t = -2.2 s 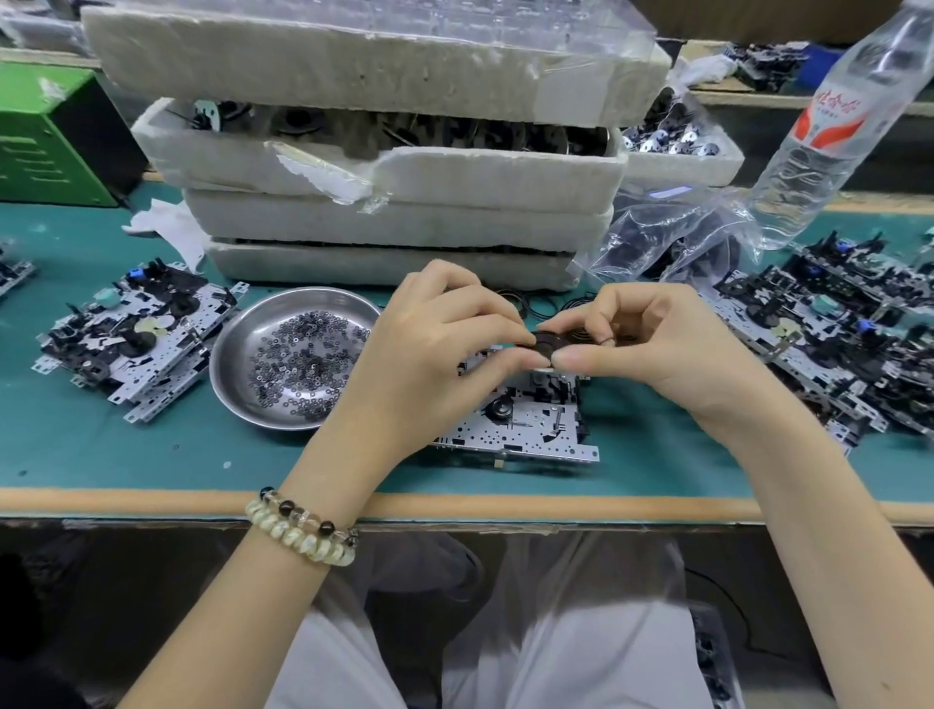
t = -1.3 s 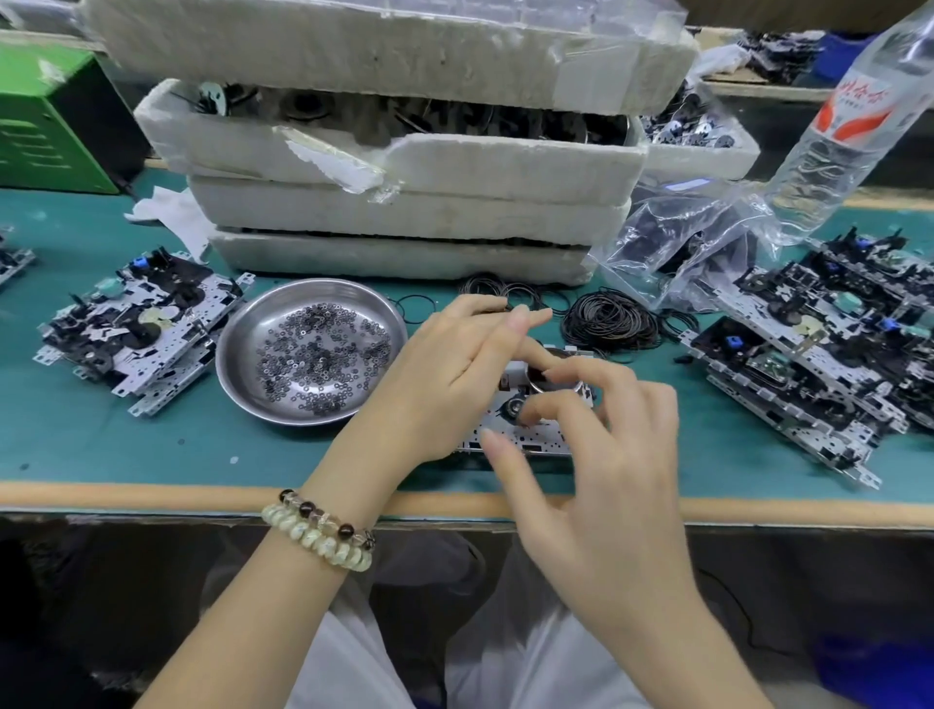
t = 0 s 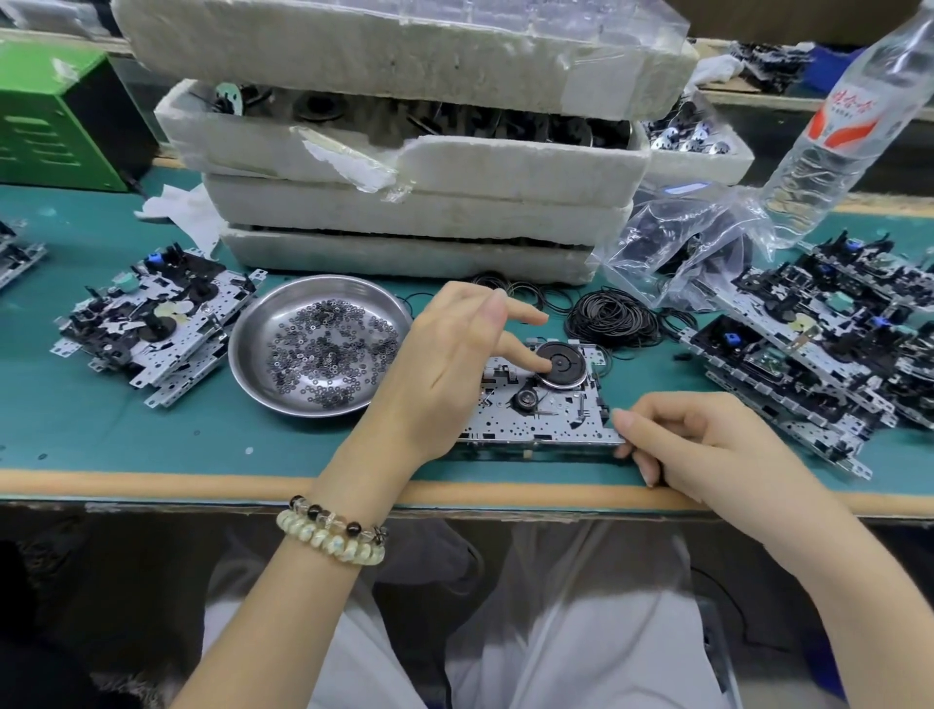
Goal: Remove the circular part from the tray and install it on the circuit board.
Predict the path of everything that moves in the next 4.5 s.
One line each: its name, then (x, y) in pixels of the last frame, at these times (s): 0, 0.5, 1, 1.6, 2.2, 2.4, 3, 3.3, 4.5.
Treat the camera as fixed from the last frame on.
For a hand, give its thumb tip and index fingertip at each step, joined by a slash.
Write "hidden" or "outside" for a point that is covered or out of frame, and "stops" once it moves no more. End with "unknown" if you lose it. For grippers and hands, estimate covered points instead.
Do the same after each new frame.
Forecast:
metal cassette mechanism board: (533, 398) (593, 348) (520, 391) (520, 391) (520, 391) (520, 391) (503, 400) (491, 397) (494, 401)
round flywheel with shaft: (560, 364) (580, 304) hidden hidden hidden hidden hidden hidden hidden
left hand: (485, 290)/(545, 338) (399, 275)/(488, 273) (258, 289)/(296, 251) (210, 305)/(243, 279) (238, 301)/(269, 278) (256, 302)/(280, 279) (534, 423)/(499, 310) (519, 419)/(488, 305) (533, 424)/(473, 289)
right hand: (608, 411)/(618, 459) (613, 305)/(623, 324) (481, 592)/(470, 639) (373, 342)/(368, 351) (389, 367)/(378, 360) (370, 338)/(376, 335) (493, 342)/(500, 353) (482, 351)/(490, 363) (481, 347)/(489, 364)

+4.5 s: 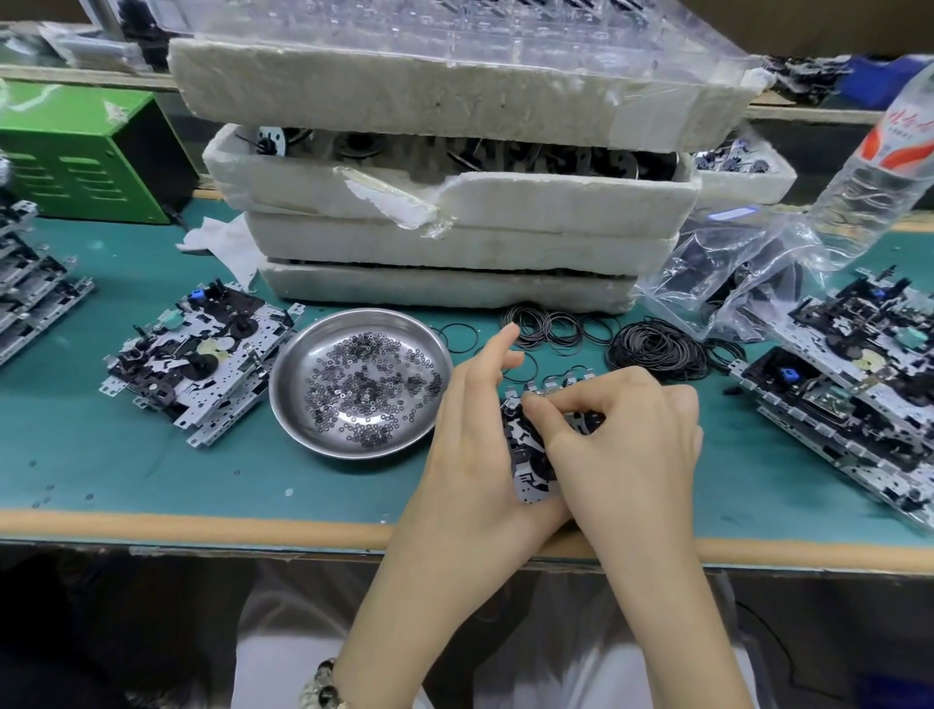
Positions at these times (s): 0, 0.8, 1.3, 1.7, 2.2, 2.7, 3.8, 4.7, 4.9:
metal cassette mechanism board: (540, 446) (545, 467) (561, 468) (579, 461) (585, 457) (655, 411) (930, 361) hidden hidden
left hand: (580, 469)/(517, 329) (585, 509)/(552, 351) (603, 518)/(562, 355) (567, 516)/(569, 364) (578, 500)/(567, 366) (568, 492)/(557, 359) (590, 495)/(583, 380) (590, 490)/(589, 406) (587, 491)/(592, 414)
right hand: (523, 385)/(531, 402) (556, 426)/(568, 432) (556, 423)/(556, 425) (610, 487)/(573, 359) (584, 537)/(537, 384) (630, 497)/(621, 335) (683, 386)/(678, 382) (682, 398)/(675, 383) (672, 393)/(667, 386)

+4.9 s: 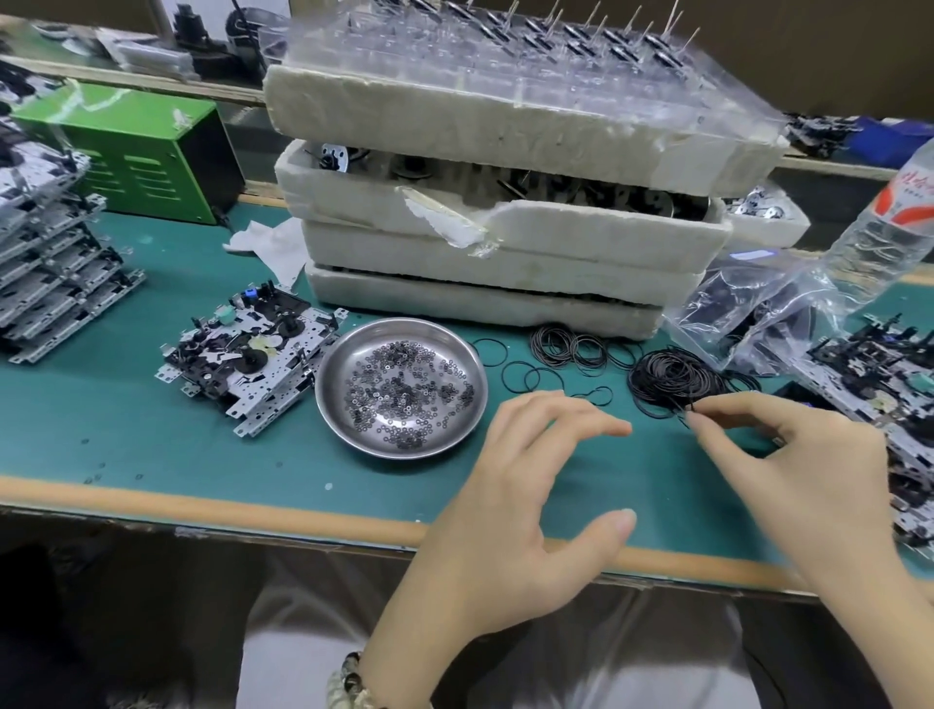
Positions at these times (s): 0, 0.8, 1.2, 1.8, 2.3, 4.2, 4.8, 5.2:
metal cassette mechanism board: (251, 348) (299, 342) (291, 342) (528, 402) (581, 436) (618, 469) stops
round flywheel with shaft: hidden hidden hidden hidden hidden (666, 132) (625, 411) (641, 424)
thin black rubber belt: (682, 415) (624, 424) (621, 426) (667, 428) (677, 425) (718, 404) (653, 425) (656, 413)
left hand: (623, 503)/(626, 432) (315, 337)/(296, 324) (275, 288)/(240, 312) (515, 309)/(510, 359) (594, 343)/(528, 381) (670, 139)/(647, 179) (598, 387)/(600, 418) (610, 398)/(618, 430)
right hand: (696, 419)/(691, 412) (644, 425)/(642, 428) (642, 431)/(644, 433) (716, 409)/(717, 412) (729, 412)/(724, 414) (778, 405)/(738, 407) (676, 397)/(681, 433) (689, 393)/(694, 419)

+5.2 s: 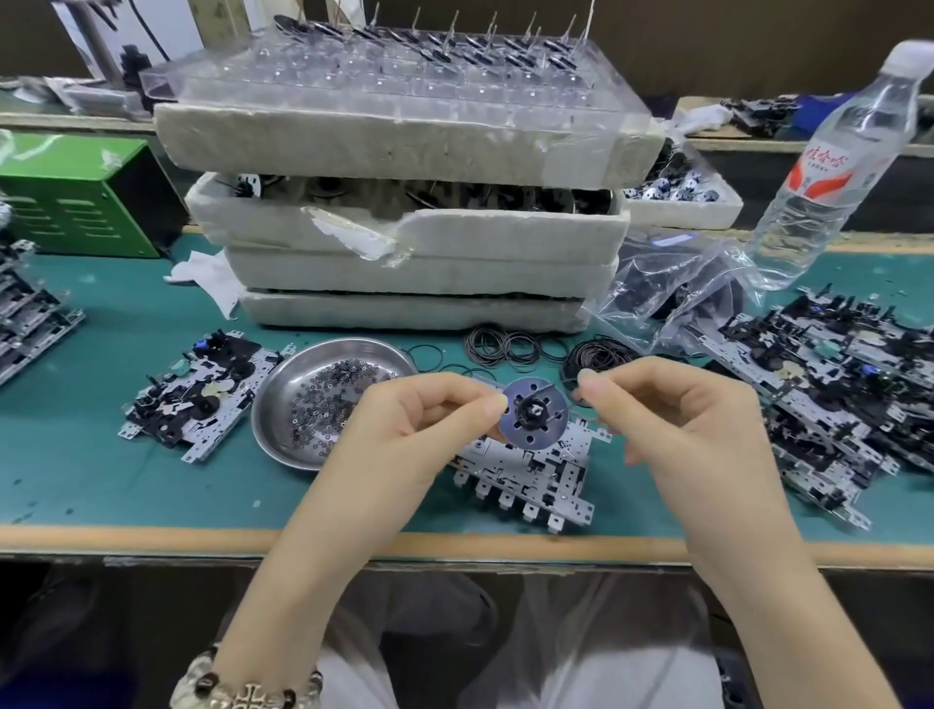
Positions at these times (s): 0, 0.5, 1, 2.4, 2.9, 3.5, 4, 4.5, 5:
metal cassette mechanism board: (525, 465) (525, 465) (525, 465) (525, 465) (525, 465) (521, 443) (533, 396) (501, 428) (501, 428)
round flywheel with shaft: (531, 414) (517, 409) (482, 403) (480, 441) (480, 443) (481, 440) (504, 436) hidden hidden
thin black rubber belt: (547, 402) (524, 413) hidden hidden (511, 418) hidden hidden hidden hidden
left hand: (501, 392)/(511, 421) (459, 371)/(472, 384) (436, 376)/(443, 391) (484, 424)/(457, 448) (489, 436)/(461, 446) (462, 416)/(459, 449) (346, 370)/(421, 378) (329, 371)/(394, 360) (212, 367)/(263, 339)
right hand: (575, 380)/(582, 404) (516, 412)/(564, 420) (491, 404)/(538, 401) (552, 437)/(555, 414) (556, 412)/(529, 412) (581, 459)/(599, 518) (596, 384)/(618, 408) (613, 488)/(637, 517) (378, 406)/(378, 382)

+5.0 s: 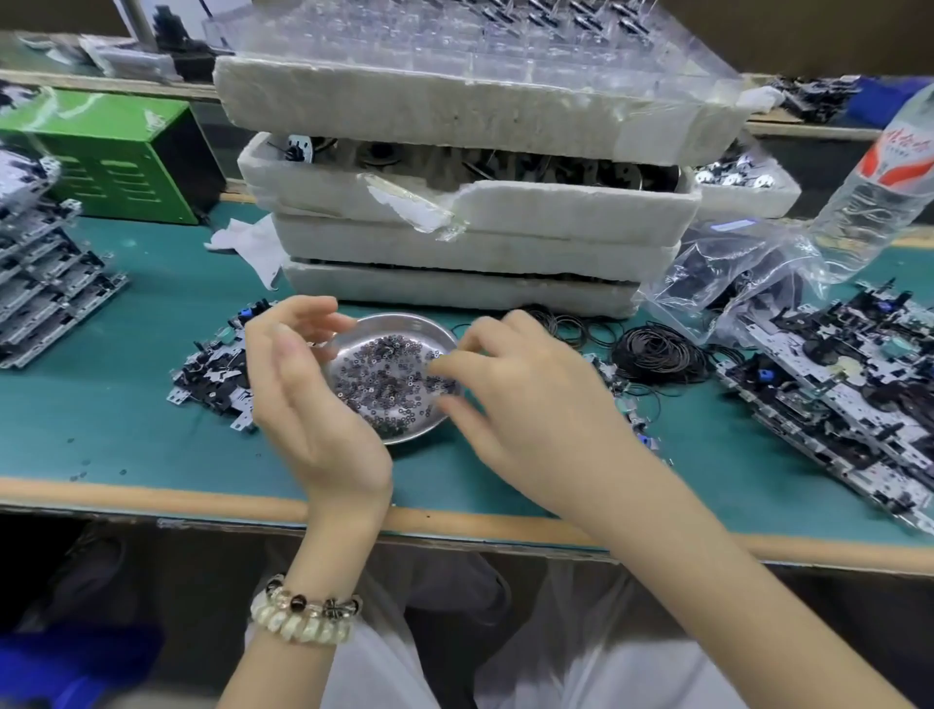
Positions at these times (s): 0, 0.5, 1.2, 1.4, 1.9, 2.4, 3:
left hand: (278, 334)/(327, 307) (305, 322)/(347, 307) (301, 323)/(340, 307) (308, 324)/(344, 306) (329, 324)/(361, 306) (324, 325)/(359, 308) (321, 323)/(358, 310)
right hand: (434, 383)/(432, 358) (404, 437)/(400, 429) (361, 362)/(382, 366) (372, 340)/(390, 352) (404, 334)/(415, 344) (393, 338)/(398, 358) (382, 372)/(374, 378)

